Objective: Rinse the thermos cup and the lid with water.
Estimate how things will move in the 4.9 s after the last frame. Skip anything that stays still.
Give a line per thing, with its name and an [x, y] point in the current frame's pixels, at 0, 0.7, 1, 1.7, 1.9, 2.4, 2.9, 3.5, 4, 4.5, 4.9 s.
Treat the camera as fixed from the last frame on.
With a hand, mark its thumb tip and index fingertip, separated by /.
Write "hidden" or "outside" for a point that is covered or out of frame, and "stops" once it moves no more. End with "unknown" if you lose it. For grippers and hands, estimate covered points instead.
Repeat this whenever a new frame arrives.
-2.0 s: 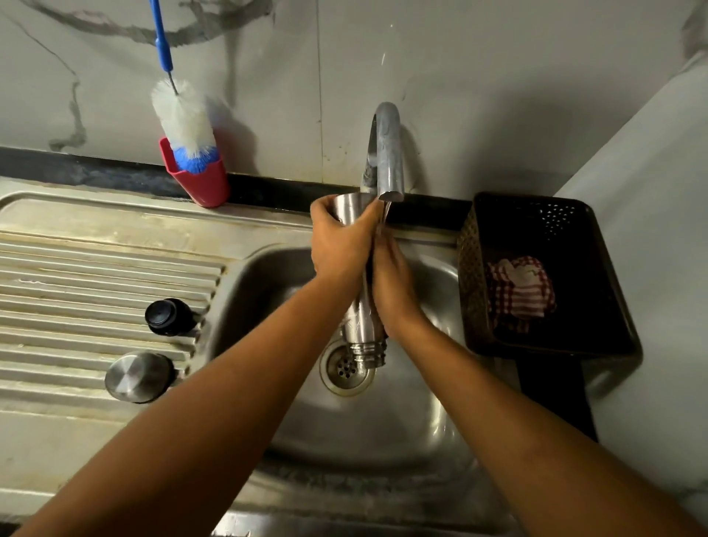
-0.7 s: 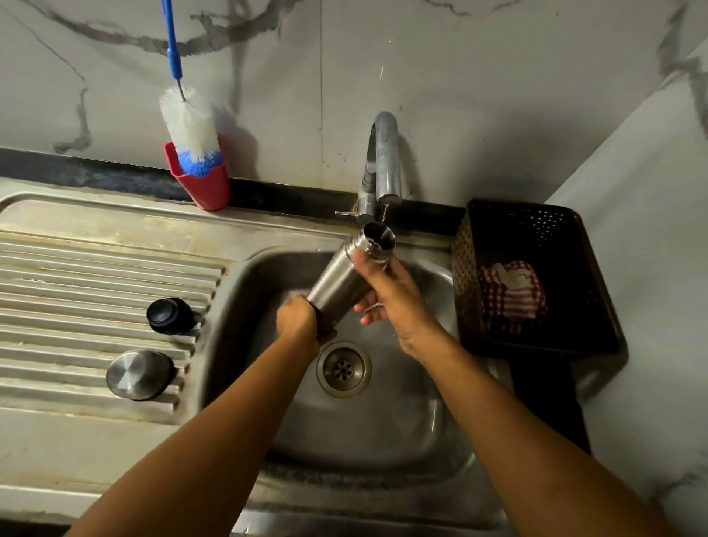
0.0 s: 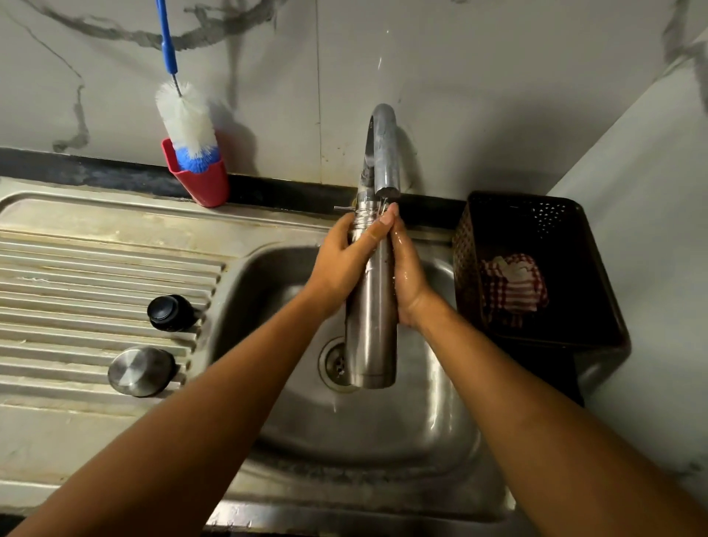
stainless steel thermos bottle: [372, 297] [368, 309] [370, 304] [366, 282] [365, 283] [370, 283] [360, 319] [350, 327] [341, 348] [333, 350] [335, 322]
left hand: [388, 219]/[385, 224] [377, 202]/[396, 221] [373, 202]/[400, 221] [335, 216]/[376, 239] [338, 217]/[377, 240] [334, 222]/[374, 244] [307, 248]/[342, 267] [298, 258]/[331, 282] [308, 270]/[330, 293] [328, 284]/[342, 310] [319, 272]/[340, 303]
right hand: [385, 212]/[348, 229] [391, 230]/[356, 251] [346, 255]/[353, 241] [346, 297]/[360, 251] [347, 297]/[362, 251] [347, 301]/[365, 258] [343, 322]/[364, 284] [334, 310]/[365, 293] [356, 307]/[381, 310] [354, 310]/[345, 325] [362, 288]/[348, 304]

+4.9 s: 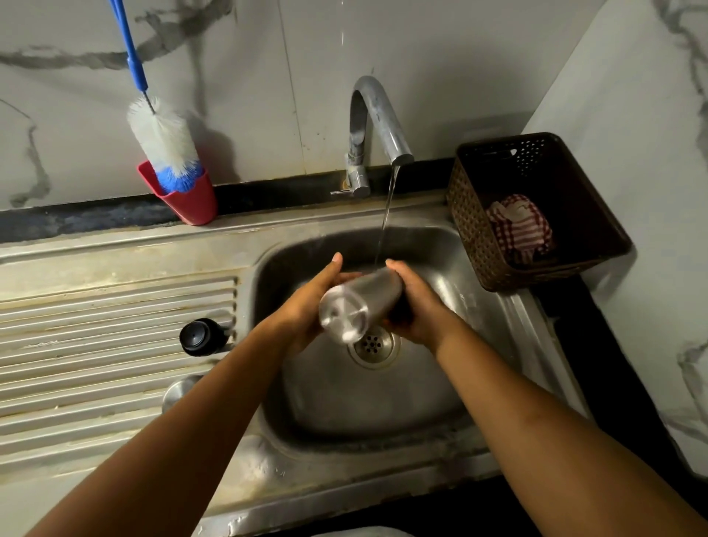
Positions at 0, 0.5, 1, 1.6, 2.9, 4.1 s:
stainless steel thermos bottle: [362, 303] [364, 278] [376, 268] [374, 285] [370, 288] [393, 254]
left hand: [338, 258]/[364, 283] [328, 263]/[350, 279] [326, 263]/[348, 281] [327, 264]/[346, 282] [342, 246]/[362, 263] [339, 165]/[418, 216]
right hand: [380, 263]/[367, 283] [360, 252]/[380, 227] [358, 268]/[377, 232] [364, 267]/[387, 239] [355, 277]/[380, 249] [400, 250]/[367, 283]

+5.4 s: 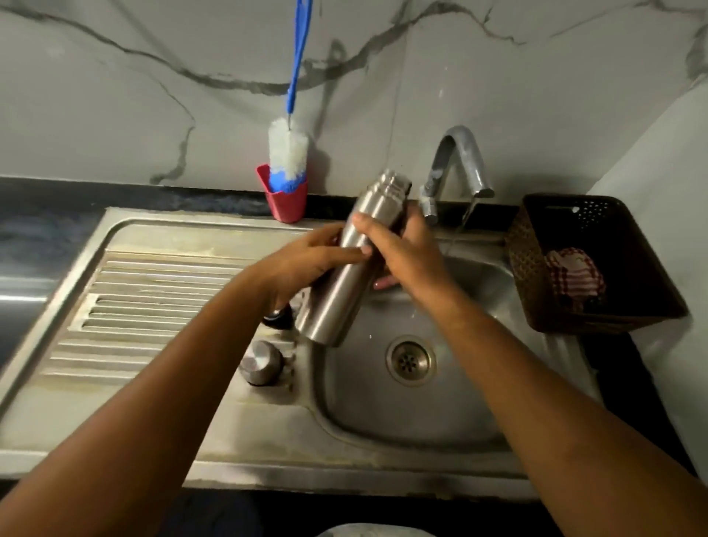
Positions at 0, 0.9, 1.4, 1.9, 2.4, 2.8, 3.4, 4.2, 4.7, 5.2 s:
stainless steel thermos bottle: [352, 264] [251, 208] [233, 237] [264, 213] [263, 224] stops
black thermos stopper lid: [278, 318] [278, 318] [278, 318] [278, 318] [278, 318] [278, 318] [278, 310] [443, 252] [449, 257] [427, 250]
left hand: [368, 254]/[370, 239] [271, 246]/[252, 211] [241, 199]/[250, 245] [228, 189]/[248, 237] [229, 207]/[247, 240] [219, 215]/[239, 232] [243, 270]/[254, 287] [451, 233]/[453, 239] [456, 220]/[456, 247] [415, 231]/[441, 248]
right hand: [356, 214]/[380, 207] [282, 235]/[298, 222] [268, 268]/[255, 202] [254, 254]/[273, 213] [255, 267]/[273, 227] [264, 266]/[286, 228] [260, 327]/[277, 303] [457, 228]/[446, 241] [459, 222]/[450, 237] [437, 254]/[437, 232]

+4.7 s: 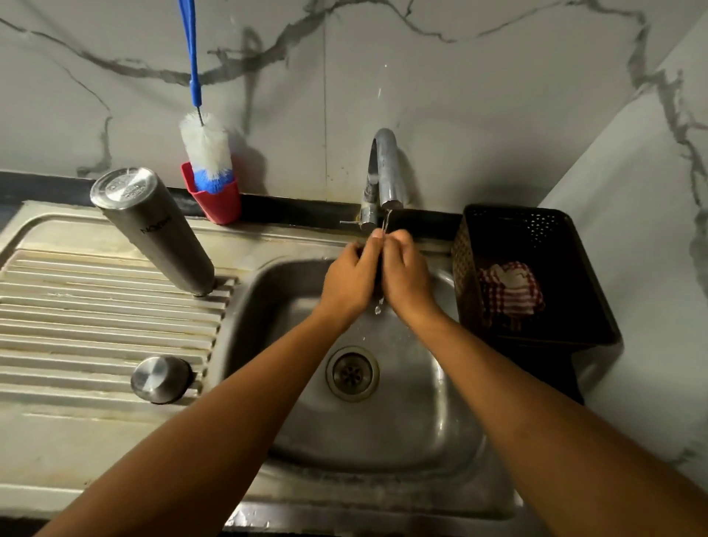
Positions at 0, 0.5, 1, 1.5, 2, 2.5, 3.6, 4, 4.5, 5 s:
black thermos stopper lid: [377, 269] [359, 260] [371, 269] [384, 267] [379, 267] [367, 268] [384, 255] [377, 262] [378, 258] [373, 263]
left hand: [378, 231]/[385, 259] [344, 240]/[375, 258] [359, 242]/[391, 270] [392, 254]/[388, 253] [391, 237]/[393, 244] [354, 225]/[382, 267] [379, 235]/[386, 240] [372, 226]/[381, 247] [365, 222]/[377, 251] [365, 239]/[373, 246]
right hand: [384, 232]/[376, 249] [358, 267]/[366, 242] [371, 239]/[383, 236] [393, 255]/[367, 270] [390, 238]/[366, 253] [361, 272]/[371, 258] [380, 265]/[388, 247] [378, 251]/[382, 253] [372, 253]/[373, 245] [377, 251]/[377, 247]

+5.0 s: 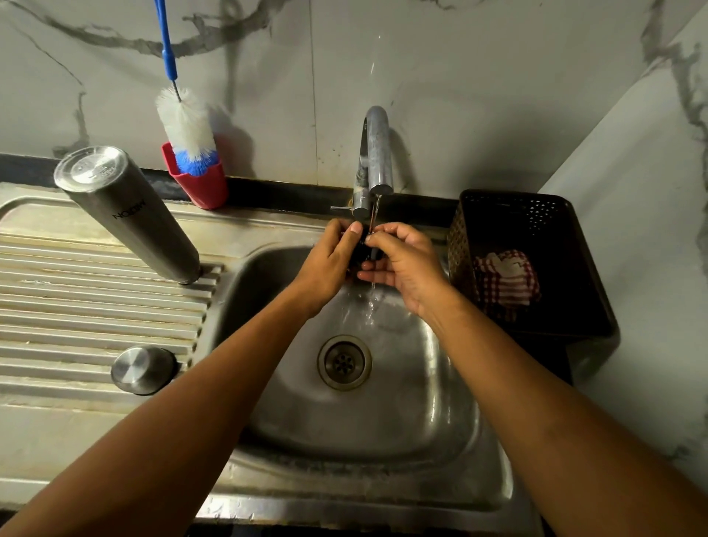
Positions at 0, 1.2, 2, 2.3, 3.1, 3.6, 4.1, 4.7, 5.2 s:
black thermos stopper lid: [363, 251] [372, 247] [364, 247] [362, 250] [368, 241] [368, 248] [350, 238] [359, 244] [378, 240]
left hand: [355, 226]/[364, 233] [364, 242]/[366, 229] [357, 222]/[368, 235] [358, 230]/[368, 235] [382, 252]/[381, 220] [359, 216]/[377, 226] [326, 218]/[357, 229] [350, 229]/[377, 247] [392, 231]/[390, 215]
right hand: [367, 239]/[368, 235] [378, 235]/[376, 234] [369, 234]/[368, 230] [369, 244]/[369, 237] [379, 224]/[349, 233] [378, 220]/[348, 234] [353, 234]/[354, 219] [358, 241]/[366, 236] [391, 220]/[355, 240]

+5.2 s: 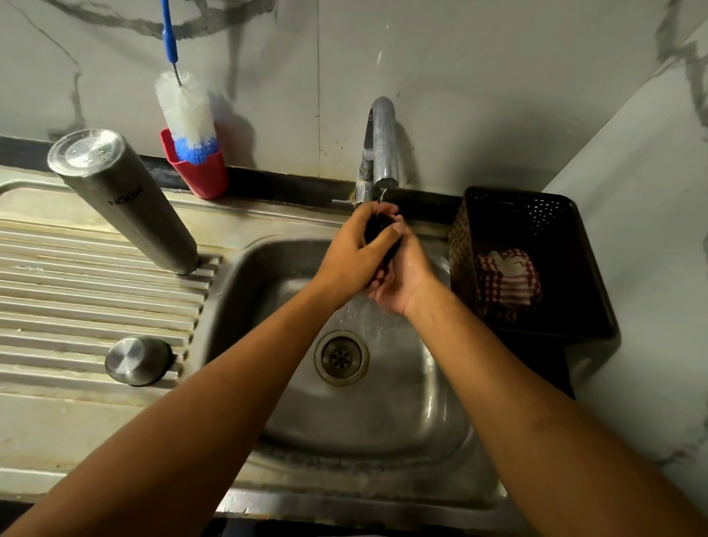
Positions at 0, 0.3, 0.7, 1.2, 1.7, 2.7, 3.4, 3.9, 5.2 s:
black thermos stopper lid: [381, 235] [367, 238] [366, 235] [365, 240] [365, 243] [375, 240] [364, 241] [385, 240] [390, 278]
left hand: [395, 227]/[393, 210] [377, 207]/[385, 212] [344, 212]/[372, 224] [364, 211]/[357, 235] [318, 226]/[343, 243] [328, 236]/[360, 258] [332, 240]/[362, 258] [354, 235]/[374, 252] [322, 185]/[344, 193]
right hand: [394, 215]/[356, 234] [380, 203]/[355, 219] [359, 237]/[373, 211] [352, 255]/[363, 211] [371, 227]/[357, 237] [385, 231]/[369, 230] [365, 246]/[364, 223] [390, 241]/[386, 233] [383, 276]/[391, 256]

